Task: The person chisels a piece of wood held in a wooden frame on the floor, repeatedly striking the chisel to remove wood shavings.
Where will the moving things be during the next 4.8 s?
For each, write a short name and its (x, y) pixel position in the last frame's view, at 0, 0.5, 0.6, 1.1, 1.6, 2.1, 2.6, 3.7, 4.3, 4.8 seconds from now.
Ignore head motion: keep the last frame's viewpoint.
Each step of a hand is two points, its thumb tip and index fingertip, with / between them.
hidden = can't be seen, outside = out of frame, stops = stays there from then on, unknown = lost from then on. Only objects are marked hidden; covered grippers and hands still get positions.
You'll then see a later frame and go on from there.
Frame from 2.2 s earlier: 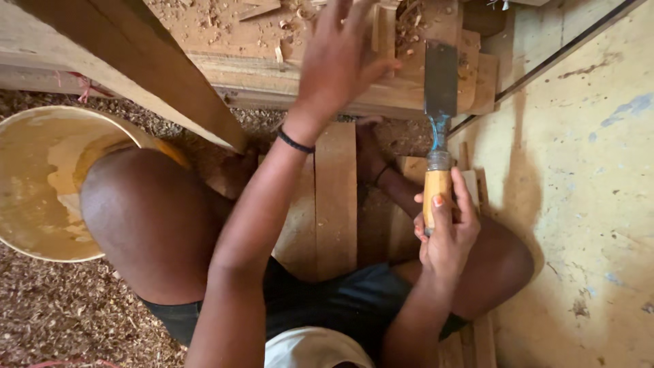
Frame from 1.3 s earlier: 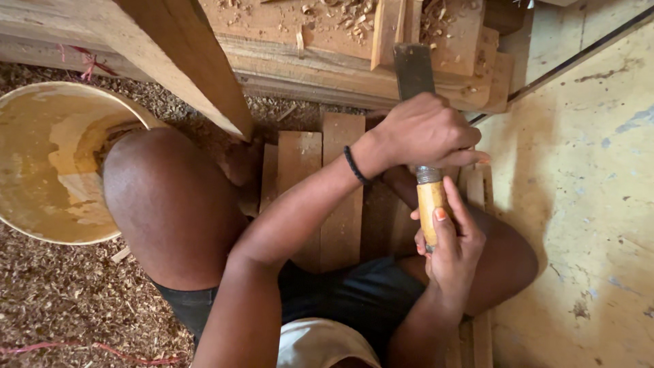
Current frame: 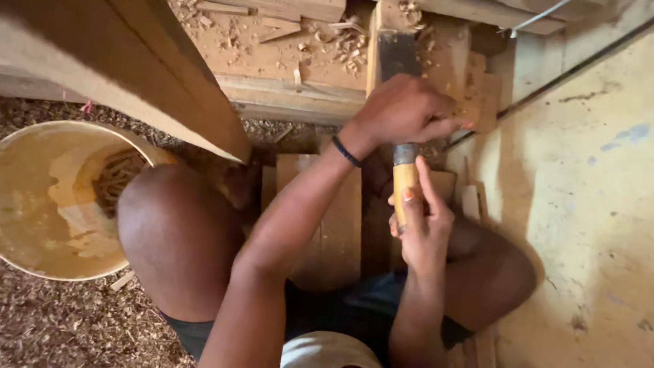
wide chisel with wooden handle: (404, 131) (480, 166) (476, 168) (470, 167) (469, 167) (469, 169) (462, 168) (490, 187) (476, 173) (473, 173)
left hand: (464, 127)/(437, 126) (560, 172)/(515, 164) (560, 172)/(512, 165) (547, 169)/(500, 164) (546, 169)/(498, 163) (547, 170)/(499, 166) (538, 157)/(495, 158) (572, 185)/(525, 179) (553, 168)/(512, 164) (552, 167)/(506, 164)
right hand: (407, 193)/(420, 161) (490, 234)/(497, 198) (485, 235)/(494, 199) (481, 232)/(488, 199) (480, 235)/(488, 199) (479, 235)/(488, 200) (467, 238)/(478, 199) (502, 254)/(507, 214) (500, 235)/(496, 199) (500, 235)/(494, 200)

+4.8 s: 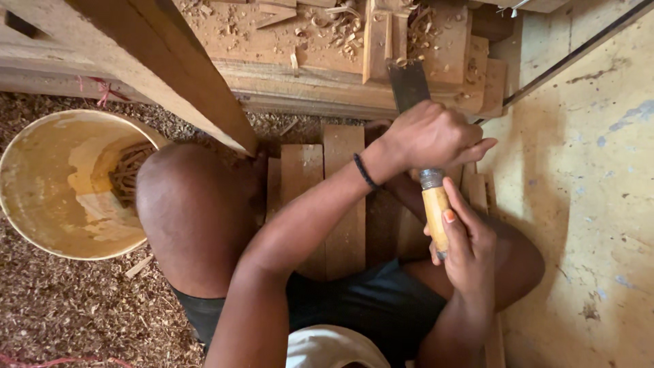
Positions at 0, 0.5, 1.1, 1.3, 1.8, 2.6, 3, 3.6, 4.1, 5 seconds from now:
wide chisel with wooden handle: (426, 156) (424, 154) (420, 149) (412, 143) (407, 119) (434, 145) (425, 144) (434, 168) (412, 165) (409, 163)
left hand: (491, 147)/(456, 147) (490, 142)/(454, 143) (477, 128)/(451, 130) (470, 117)/(442, 124) (467, 98)/(442, 100) (394, 74)/(387, 43) (388, 72)/(376, 47) (419, 88)/(397, 31) (481, 173)/(441, 163) (475, 171)/(438, 161)
right hand: (449, 212)/(448, 181) (445, 209)/(445, 179) (430, 205)/(435, 170) (415, 196)/(421, 163) (405, 177)/(415, 143) (429, 196)/(445, 172) (429, 202)/(421, 184) (439, 224)/(446, 196) (438, 224)/(433, 193) (437, 222)/(430, 191)

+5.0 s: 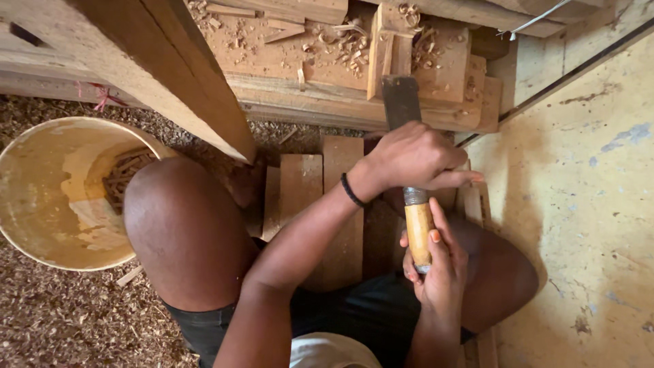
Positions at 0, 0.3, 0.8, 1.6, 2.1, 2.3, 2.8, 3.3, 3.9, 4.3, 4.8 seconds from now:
wide chisel with wooden handle: (412, 173) (410, 173) (400, 136) (422, 178) (413, 176) (408, 175) (407, 174) (401, 135) (425, 161) (399, 166) (400, 136)
left hand: (478, 182)/(440, 172) (475, 176)/(436, 164) (469, 132)/(429, 124) (491, 171)/(450, 164) (481, 161)/(443, 157) (478, 163)/(438, 156) (474, 153)/(440, 151) (460, 115)/(435, 111) (493, 154)/(459, 148) (463, 154)/(432, 151) (453, 111)/(433, 111)
right hand: (438, 231)/(431, 201) (430, 229)/(428, 199) (407, 190)/(412, 162) (444, 234)/(440, 203) (434, 232)/(432, 200) (425, 234)/(426, 201) (416, 232)/(423, 198) (406, 193)/(413, 162) (441, 217)/(439, 186) (416, 220)/(414, 190) (406, 189)/(414, 158)

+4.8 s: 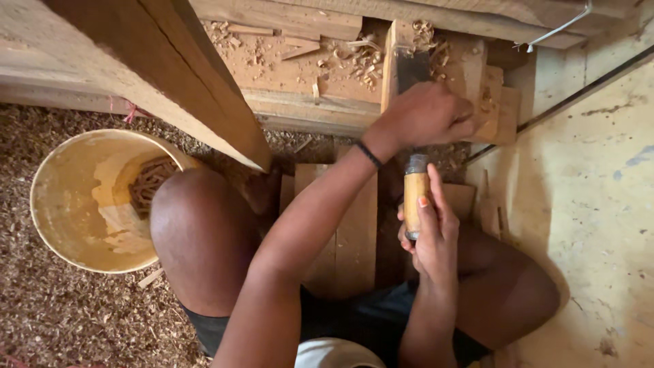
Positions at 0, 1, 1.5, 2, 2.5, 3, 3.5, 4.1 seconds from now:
wide chisel with wooden handle: (416, 144) (437, 164) (437, 163) (439, 169) (437, 188) (425, 188) stops
left hand: (470, 120)/(450, 120) (406, 99)/(402, 70) (405, 100)/(398, 71) (401, 91)/(392, 70) (469, 160)/(474, 105) (492, 200)/(455, 180) (493, 195)/(458, 183) (491, 179)/(443, 169)
right hand: (421, 198)/(430, 166) (425, 212)/(437, 190) (426, 211)/(438, 190) (430, 219)/(456, 195) (457, 247)/(454, 217) (452, 246)/(445, 213) (454, 244)/(447, 214) (446, 244)/(444, 212)

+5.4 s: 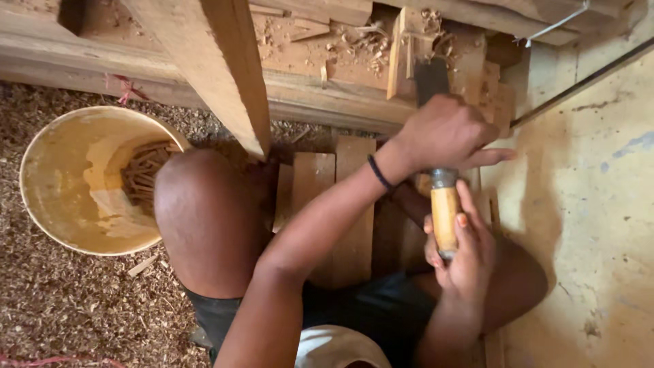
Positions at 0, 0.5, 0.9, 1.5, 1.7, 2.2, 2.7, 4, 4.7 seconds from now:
wide chisel with wooden handle: (439, 157) (441, 174) (441, 174) (435, 173) (430, 173) (426, 170) (422, 159) (470, 136) (450, 160)
left hand: (511, 157)/(469, 146) (510, 166)/(469, 160) (510, 166)/(470, 160) (505, 162)/(466, 157) (501, 162)/(460, 155) (494, 156)/(457, 149) (484, 147)/(464, 141) (415, 84)/(394, 56) (406, 90)/(402, 59)
right hand: (466, 217)/(459, 183) (474, 229)/(463, 198) (473, 230)/(463, 199) (460, 228)/(454, 197) (453, 229)/(448, 198) (442, 226)/(442, 193) (427, 216)/(430, 184) (468, 201)/(478, 170) (429, 207)/(456, 183)

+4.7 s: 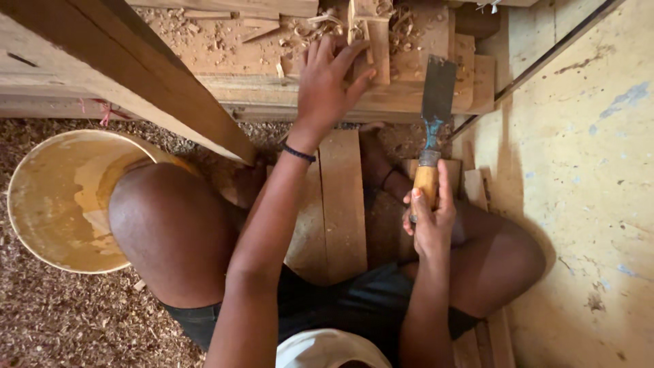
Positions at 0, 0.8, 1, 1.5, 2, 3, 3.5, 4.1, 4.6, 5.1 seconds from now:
wide chisel with wooden handle: (431, 140) (435, 158) (411, 161) (406, 158) (403, 156) (392, 141) (391, 119) (427, 150) (414, 153) (407, 154)
left hand: (372, 73)/(363, 42) (425, 97)/(403, 24) (471, 169)/(449, 140) (465, 154)/(430, 150) (462, 140)/(431, 141) (447, 123)/(421, 127) (443, 102)/(429, 99) (492, 143)/(457, 142) (476, 140)/(445, 141) (467, 138)/(437, 139)
right hand: (414, 190)/(441, 163) (452, 214)/(452, 185) (443, 216)/(437, 187) (440, 211)/(432, 182) (431, 209)/(426, 179) (403, 196)/(407, 166) (400, 168)/(406, 139) (441, 212)/(448, 178) (435, 212)/(438, 177) (423, 216)/(429, 179)

